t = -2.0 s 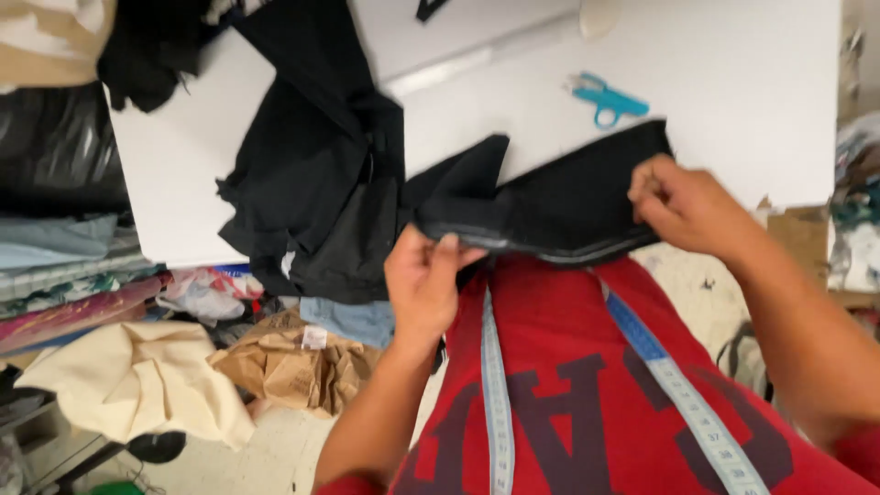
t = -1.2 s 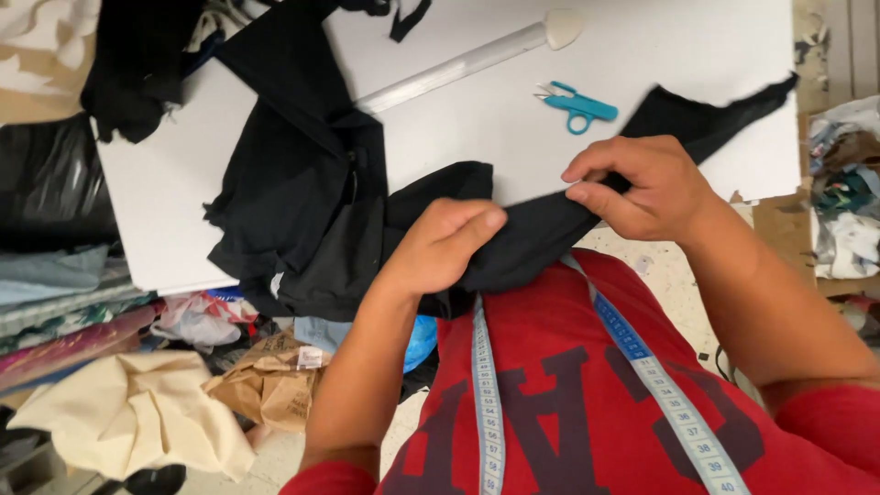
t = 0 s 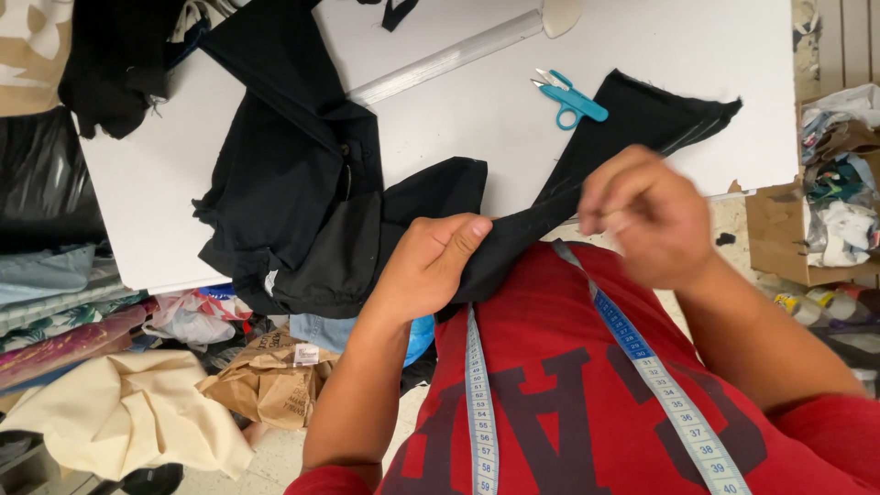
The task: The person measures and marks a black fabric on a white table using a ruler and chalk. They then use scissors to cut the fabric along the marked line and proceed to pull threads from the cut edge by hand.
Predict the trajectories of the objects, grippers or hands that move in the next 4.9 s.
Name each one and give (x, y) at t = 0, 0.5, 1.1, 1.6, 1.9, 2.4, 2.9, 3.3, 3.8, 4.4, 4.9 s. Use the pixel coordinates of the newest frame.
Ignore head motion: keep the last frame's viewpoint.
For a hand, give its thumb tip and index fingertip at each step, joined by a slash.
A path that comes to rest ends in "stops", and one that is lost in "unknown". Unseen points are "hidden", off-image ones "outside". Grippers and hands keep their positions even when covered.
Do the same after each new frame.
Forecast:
black fabric garment: (419, 199) (421, 199) (418, 189) (425, 188) (415, 210) (420, 218) (416, 220) (418, 214) (418, 210) stops
left hand: (470, 226)/(494, 247) (498, 217)/(509, 249) (437, 221)/(452, 229) (434, 223)/(441, 216) (461, 268)/(472, 280) (491, 297)/(495, 321) (494, 312)/(486, 320) (509, 303)/(492, 313) (478, 260)/(484, 285) (480, 281)/(481, 286) (478, 248)/(467, 264)
right hand: (596, 217)/(598, 210) (542, 263)/(535, 273) (614, 196)/(603, 186) (533, 226)/(543, 222) (581, 275)/(613, 280) (536, 304)/(540, 303) (565, 274)/(569, 280) (521, 292)/(536, 292) (598, 239)/(597, 252) (531, 263)/(513, 253) (538, 226)/(533, 236)

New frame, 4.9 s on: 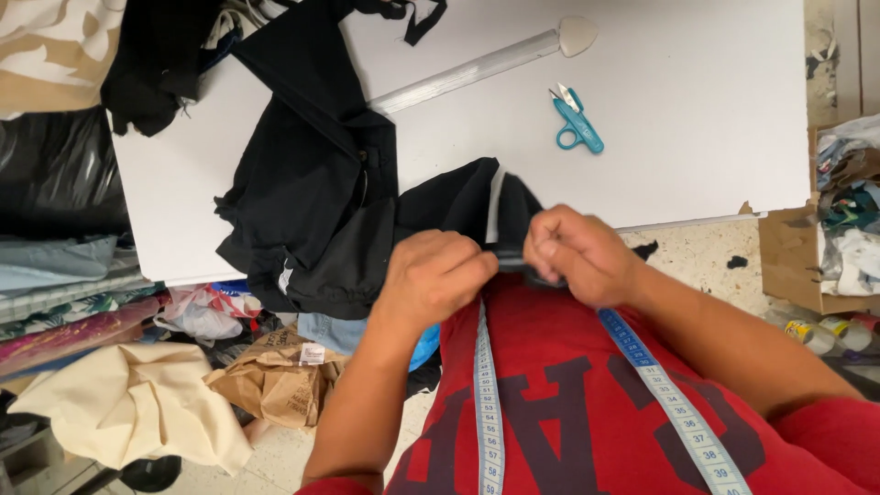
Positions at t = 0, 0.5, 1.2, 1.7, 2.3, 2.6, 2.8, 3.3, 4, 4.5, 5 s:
black fabric garment: (433, 206) (462, 211) (418, 207) (412, 218) (415, 208) (426, 196) (432, 194) (423, 197) (415, 199) (423, 212) (428, 201)
left hand: (491, 252)/(479, 267) (429, 210)/(449, 196) (519, 208)/(514, 238) (511, 220)/(505, 258) (507, 217)/(513, 242) (455, 224)/(449, 250) (448, 219)/(450, 246) (470, 221)/(469, 250) (479, 208)/(481, 233) (498, 210)/(494, 230) (502, 223)/(497, 240)
right hand: (550, 234)/(544, 244) (511, 234)/(507, 212) (535, 237)/(536, 232) (547, 213)/(561, 213) (542, 249)/(538, 256) (640, 126)/(635, 131) (574, 202)/(574, 194) (510, 238)/(502, 229) (529, 226)/(521, 232) (542, 208)/(552, 204) (635, 166)/(640, 169)

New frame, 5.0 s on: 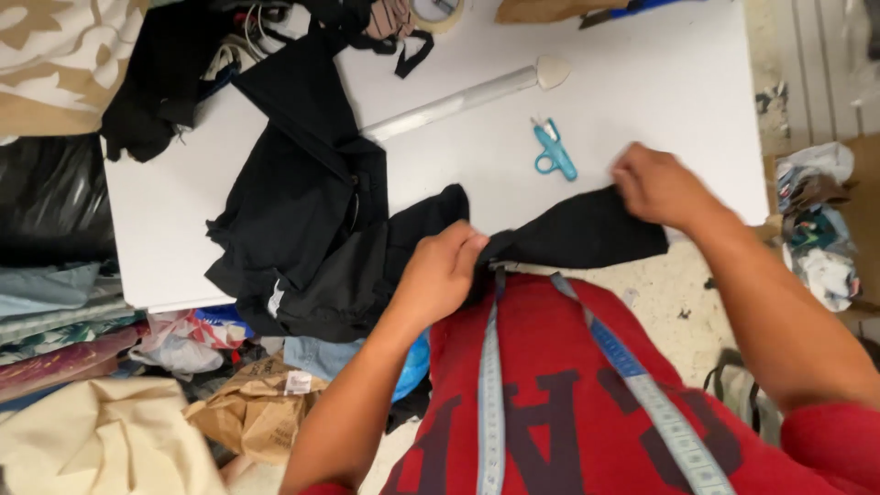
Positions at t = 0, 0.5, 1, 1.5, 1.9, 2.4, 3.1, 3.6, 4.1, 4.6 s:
black fabric garment: (415, 224) (419, 215) (432, 228) (430, 236) (431, 250) (429, 246) (436, 241) (436, 239) (429, 225) (441, 219)
left hand: (485, 243)/(481, 260) (490, 246)/(492, 246) (517, 297)/(520, 291) (514, 300)/(522, 296) (541, 336)/(537, 344) (542, 360)/(507, 360) (541, 314)/(544, 327) (532, 302)/(530, 307) (475, 259)/(475, 275) (496, 246)/(501, 264)
right hand: (606, 191)/(611, 194) (534, 246)/(534, 248) (580, 280)/(583, 265) (555, 325)/(566, 320) (557, 325)/(556, 321) (543, 342)/(555, 334) (579, 327)/(584, 326) (600, 274)/(608, 282) (563, 236)/(565, 233) (553, 253)/(534, 233)

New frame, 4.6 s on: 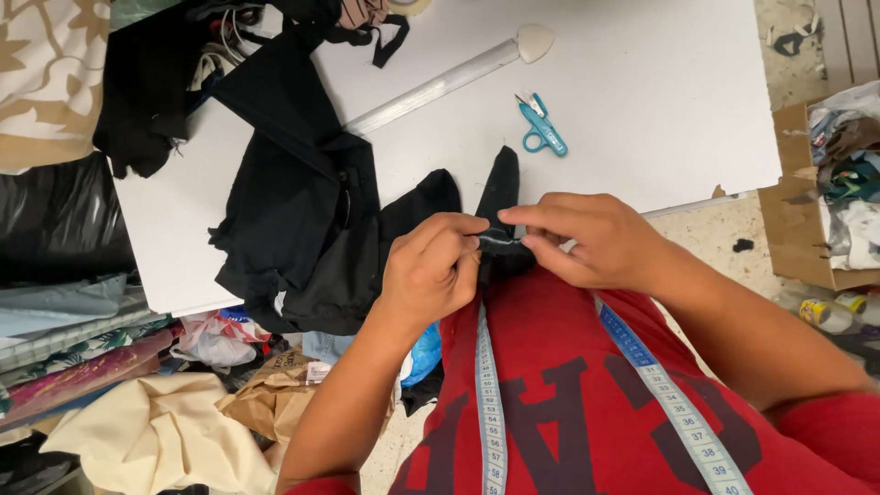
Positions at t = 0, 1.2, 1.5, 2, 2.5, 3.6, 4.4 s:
black fabric garment: (410, 213) (470, 218) (415, 189) (312, 221) (333, 221) (388, 201) (369, 203)
left hand: (468, 236)/(473, 254) (471, 202)/(479, 193) (476, 226)/(474, 228) (398, 198)/(433, 208) (429, 184)/(457, 199) (407, 233)/(415, 239) (437, 181)/(455, 188)
right hand: (529, 237)/(506, 218) (549, 222)/(562, 230) (573, 201)/(599, 194) (446, 209)/(438, 211) (540, 152)/(544, 161) (639, 123)/(632, 128) (461, 214)/(467, 194)

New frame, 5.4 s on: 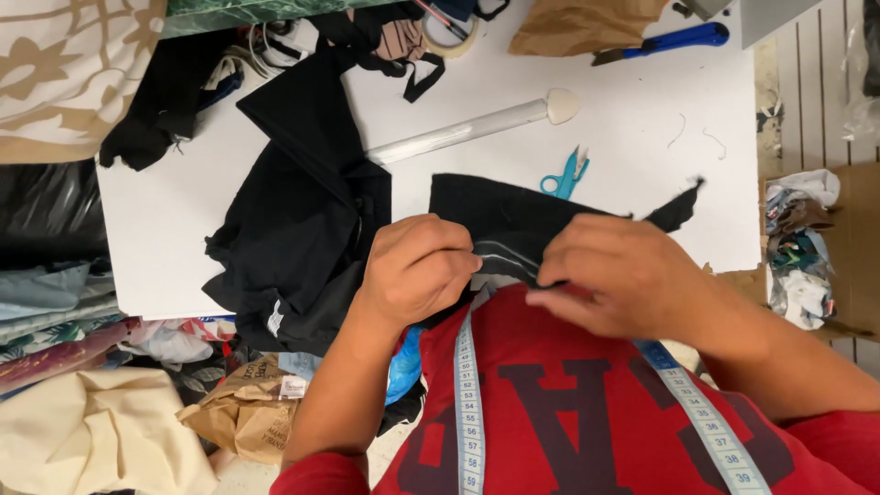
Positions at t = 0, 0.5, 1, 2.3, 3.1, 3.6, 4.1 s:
black fabric garment: (467, 213) (452, 219) (452, 224) (496, 270) (438, 234) (428, 234) (417, 239)
left hand: (479, 247)/(478, 265) (489, 288)/(487, 300) (490, 300)/(487, 300) (487, 272)/(471, 284) (504, 292)/(477, 305) (499, 289)/(471, 303) (491, 292)/(473, 302)
right hand: (530, 291)/(538, 279) (520, 273)/(522, 274) (536, 271)/(544, 284) (547, 233)/(539, 211) (540, 258)/(554, 253) (519, 270)/(520, 266) (569, 227)/(582, 228)

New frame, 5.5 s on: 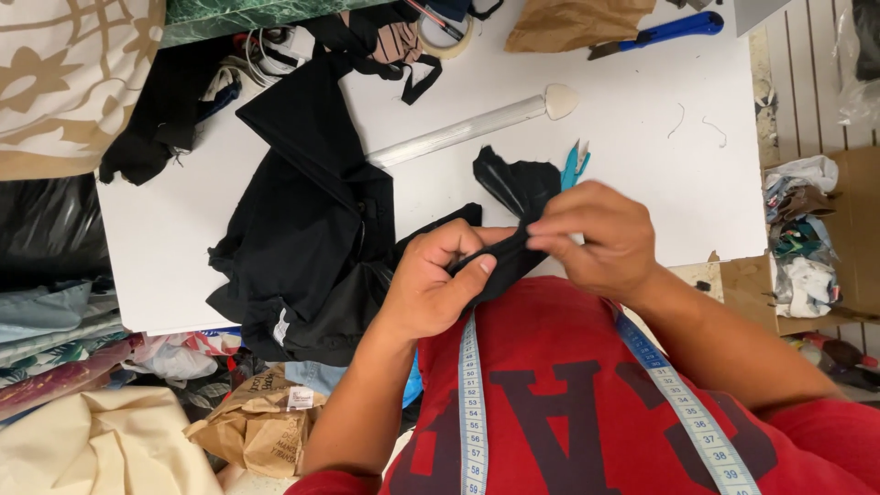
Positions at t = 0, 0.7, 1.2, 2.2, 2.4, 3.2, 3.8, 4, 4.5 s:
black fabric garment: (440, 227) (469, 226) (466, 237) (462, 247) (459, 249) (462, 248) (460, 244) (442, 242) (442, 236)
left hand: (489, 255)/(474, 275) (471, 256)/(449, 273) (464, 247)/(484, 222) (519, 324)/(521, 339) (541, 329)/(517, 344) (538, 334)/(508, 348) (467, 291)/(470, 298) (468, 296)/(465, 300) (503, 275)/(513, 247)
right hand: (533, 240)/(535, 224) (546, 219)/(535, 196) (538, 219)/(536, 220) (559, 321)/(558, 317) (554, 327)/(556, 321) (552, 329)/(557, 327) (554, 255)/(558, 254) (576, 261)/(582, 265) (596, 231)/(595, 211)

